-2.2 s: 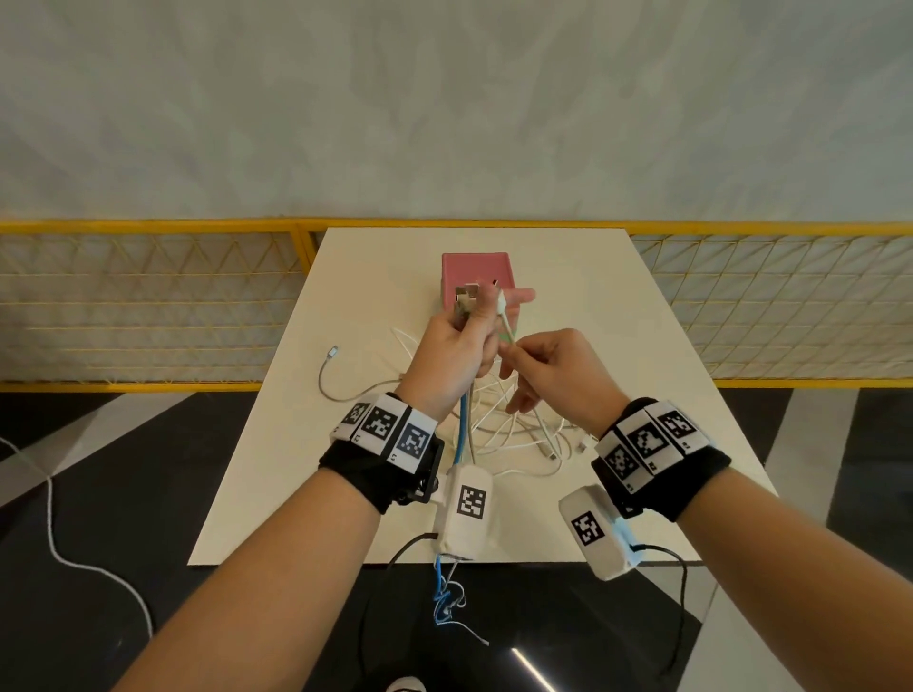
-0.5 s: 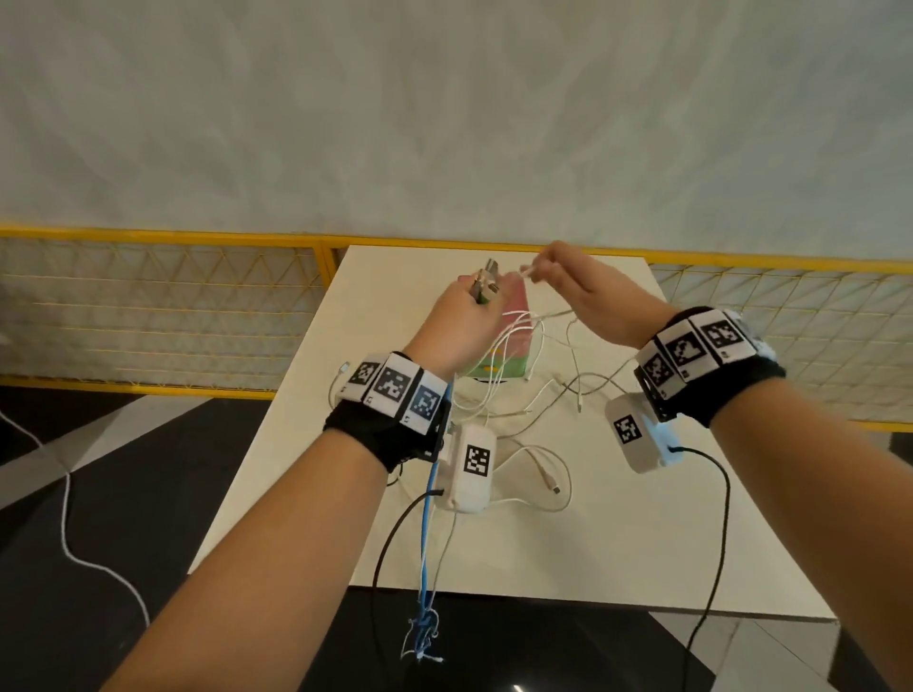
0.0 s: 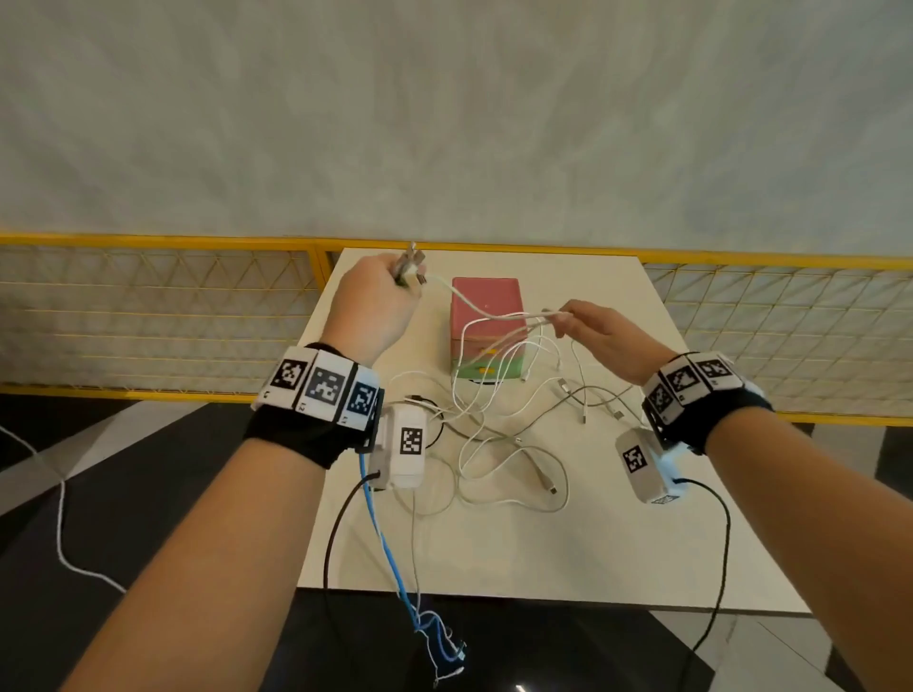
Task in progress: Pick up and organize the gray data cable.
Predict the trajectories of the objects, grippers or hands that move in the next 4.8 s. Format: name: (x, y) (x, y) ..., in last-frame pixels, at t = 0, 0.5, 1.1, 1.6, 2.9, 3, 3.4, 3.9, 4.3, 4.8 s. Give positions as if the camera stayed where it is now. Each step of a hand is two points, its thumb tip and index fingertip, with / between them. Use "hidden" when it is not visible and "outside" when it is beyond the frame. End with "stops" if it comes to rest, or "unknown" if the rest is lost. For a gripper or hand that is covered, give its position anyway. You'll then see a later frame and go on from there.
bundle of data cables: (368, 464) (421, 479) (388, 392) (393, 412) (420, 512) (432, 522) (435, 511) (461, 513) (502, 511) (508, 510)
thick white data cable: (521, 317) (539, 290) (581, 294) (613, 305) (568, 552) (568, 562) (521, 585) (487, 628) hidden hidden
left hand: (414, 268)/(419, 292) (524, 281)/(512, 328) (448, 243)/(438, 290) (433, 258)/(436, 297) (519, 389)/(486, 464) (525, 389)/(493, 463) (510, 347)/(480, 428) (526, 375)/(537, 459) (544, 379)/(573, 435) (500, 348)/(524, 380)
right hand: (554, 320)/(557, 341) (540, 287)/(526, 296) (575, 266)/(553, 274) (625, 295)/(611, 300) (604, 517)/(601, 509) (571, 517)/(549, 454) (599, 481)/(555, 487) (529, 514)/(494, 485) (501, 455)/(473, 453) (494, 440)/(484, 475)

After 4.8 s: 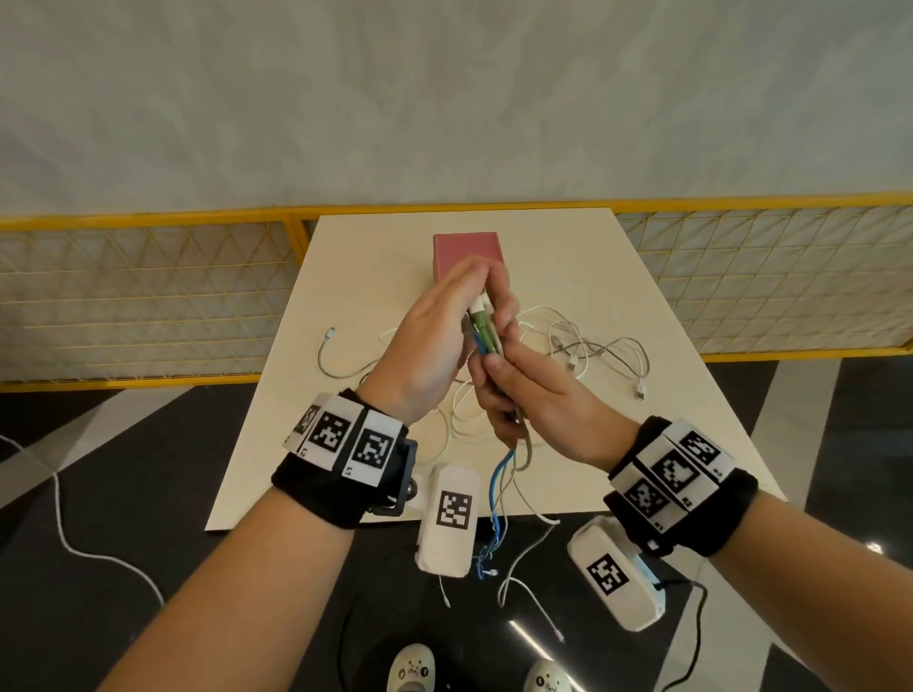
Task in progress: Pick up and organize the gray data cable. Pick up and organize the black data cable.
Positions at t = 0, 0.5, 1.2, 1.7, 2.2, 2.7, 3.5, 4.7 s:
bundle of data cables: (505, 407) (487, 360) (440, 376) (346, 385) (353, 394) (386, 395) (382, 332) (449, 354)
white data cable: hidden hidden hidden (439, 441) (435, 432) (434, 333) (460, 356) (521, 264)
left hand: (488, 265)/(512, 291) (477, 218)/(479, 297) (445, 257)/(444, 325) (362, 273)/(341, 320) (361, 291)/(342, 326) (409, 292)/(421, 316) (413, 219)/(420, 211) (503, 228)/(519, 261)
right hand: (488, 352)/(482, 382) (485, 368)/(485, 391) (439, 390)/(430, 408) (443, 420)/(427, 422) (434, 410)/(432, 396) (431, 320)/(429, 308) (471, 340)/(483, 366) (508, 216)/(527, 217)

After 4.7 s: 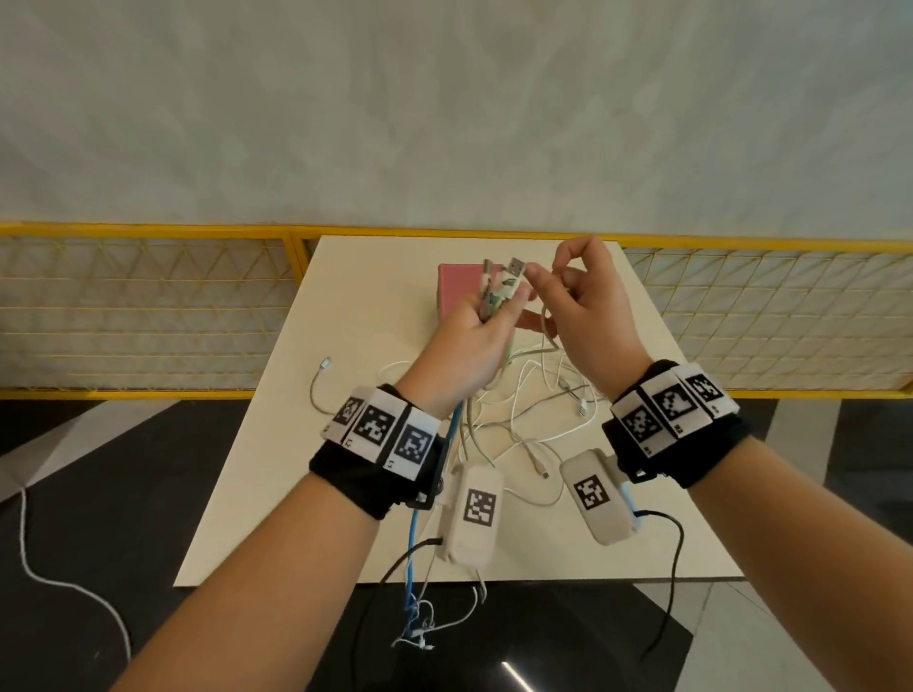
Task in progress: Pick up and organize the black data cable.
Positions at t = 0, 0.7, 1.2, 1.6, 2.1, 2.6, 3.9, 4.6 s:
bundle of data cables: (458, 417) (445, 417) (394, 409) (461, 409) (412, 391) (404, 431) (511, 470) (486, 471)
white data cable: (544, 321) (529, 313) (577, 286) (557, 292) (570, 290) (573, 460) hidden hidden
left hand: (525, 281)/(540, 317) (510, 289)/(511, 308) (436, 261)/(439, 290) (522, 275)/(530, 293) (447, 247)/(464, 273) (468, 297)/(474, 321) (539, 284)/(617, 367) (528, 308)/(595, 371)
right hand: (530, 266)/(551, 270) (528, 311)/(533, 323) (590, 286)/(596, 308) (535, 261)/(535, 256) (592, 295)/(579, 313) (605, 469)/(592, 452) (514, 497)/(501, 507) (485, 512)/(470, 526)

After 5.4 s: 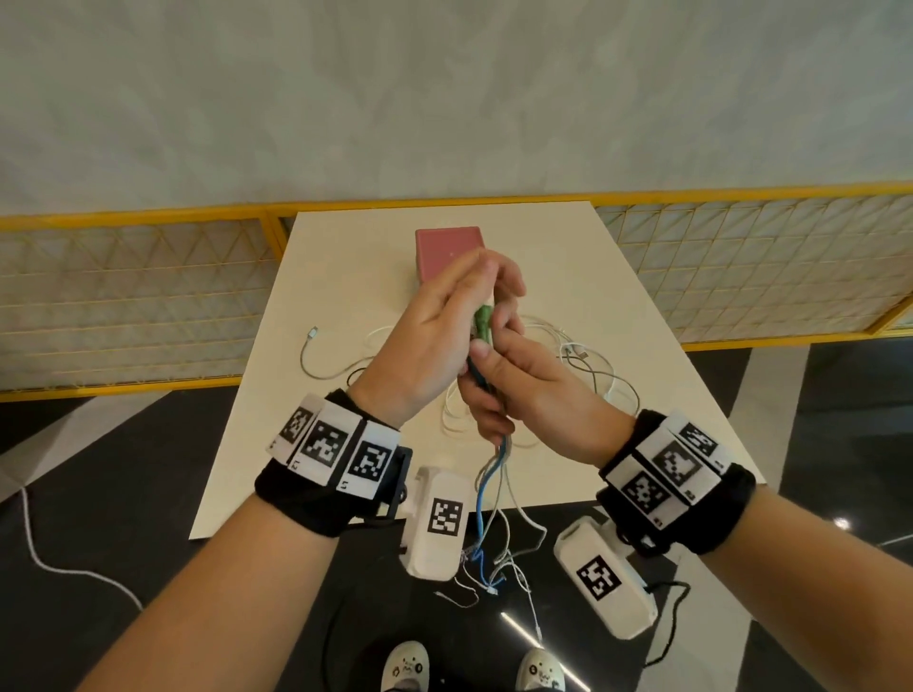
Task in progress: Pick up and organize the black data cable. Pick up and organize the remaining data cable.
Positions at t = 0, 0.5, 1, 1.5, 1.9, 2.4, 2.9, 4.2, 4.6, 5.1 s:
bundle of data cables: (494, 414) (484, 392) (394, 349) (403, 363) (402, 372) (416, 367) (442, 334) (392, 311) (403, 329) (379, 322)
light gray data cable: hidden hidden (496, 373) (496, 373) (480, 354) (502, 283) (467, 254) (478, 194) (456, 218) (457, 194)
left hand: (486, 262)/(507, 301) (504, 265)/(519, 329) (412, 205)/(383, 252) (433, 246)/(420, 296) (429, 257)/(404, 295) (440, 249)/(441, 295) (457, 213)/(467, 256) (409, 157)/(418, 197) (437, 211)/(439, 158) (366, 187)/(383, 207)
right hand: (472, 343)/(466, 376) (471, 332)/(450, 345) (491, 460)/(475, 442) (506, 376)/(509, 371) (500, 375)/(501, 374) (509, 301)/(511, 293) (472, 295)/(466, 299) (498, 235)/(496, 254) (470, 248)/(470, 264) (501, 237)/(498, 261)

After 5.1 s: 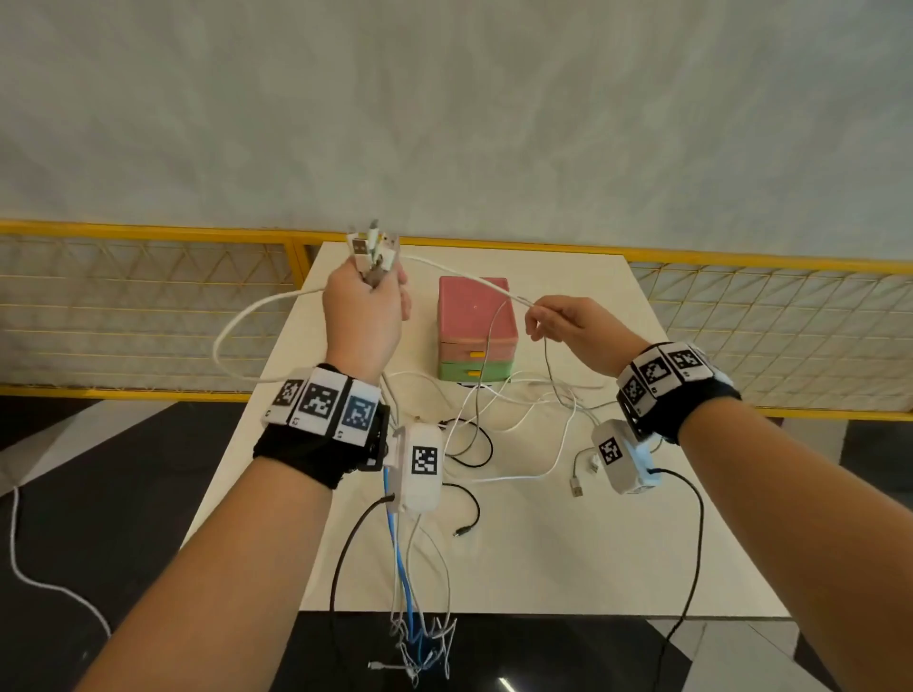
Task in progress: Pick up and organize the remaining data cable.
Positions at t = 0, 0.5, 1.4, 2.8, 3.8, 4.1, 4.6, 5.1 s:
bundle of data cables: (388, 399) (395, 394) (447, 508) (460, 460) (378, 499) (392, 503) (419, 482) (398, 433)
light gray data cable: (492, 287) (519, 285) (543, 683) hidden hidden hidden hidden hidden
black data cable: (475, 462) (475, 462) (475, 462) (475, 462) (444, 461) (450, 446) (462, 446) (472, 388)
left hand: (390, 250)/(406, 273) (429, 248)/(437, 278) (524, 344)/(556, 454) (442, 300)/(448, 389) (405, 348)/(398, 409) (425, 365)/(446, 386) (454, 329)/(455, 383) (385, 237)/(406, 281)
right hand: (533, 310)/(527, 334) (540, 291)/(534, 315) (571, 555)/(565, 556) (464, 490)/(460, 507) (470, 476)/(460, 478) (473, 427)/(462, 429) (463, 405)/(455, 428) (488, 383)/(487, 409)

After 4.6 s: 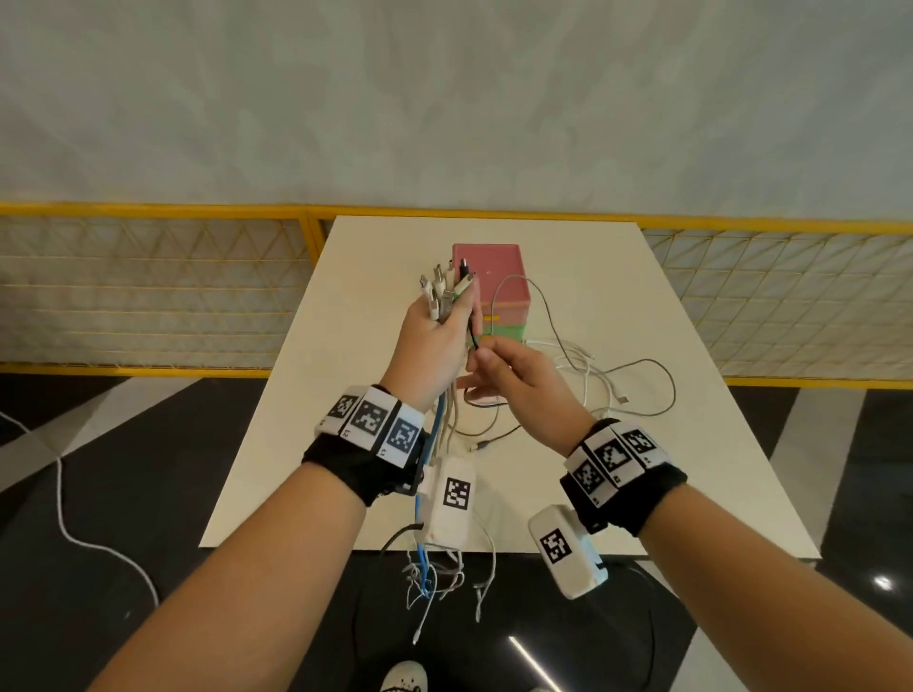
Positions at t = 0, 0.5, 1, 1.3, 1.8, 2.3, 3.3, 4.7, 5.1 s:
bundle of data cables: (441, 421) (423, 366) (419, 403) (417, 397) (396, 414) (431, 430) (370, 445) (431, 401) (397, 339)
black data cable: (479, 392) (487, 337) (518, 352) (507, 325) (468, 392) (410, 423) (381, 435) (453, 358) (429, 324)
thin gray data cable: (553, 325) (553, 325) (553, 325) (553, 325) (553, 325) (553, 325) (531, 312) (530, 300) (515, 326)
left hand: (470, 278)/(472, 330) (407, 183)/(428, 223) (488, 286)/(502, 295) (478, 250)/(476, 280) (460, 279)/(466, 289) (473, 260)/(492, 342) (402, 310)/(383, 357) (454, 265)/(458, 312) (373, 183)/(395, 233)
right hand: (480, 353)/(473, 373) (502, 337)/(502, 361) (509, 296)/(501, 316) (526, 345)/(517, 370) (501, 456)/(497, 454) (432, 376)/(416, 388) (466, 464)/(444, 457) (479, 345)/(470, 361) (532, 341)/(524, 357)

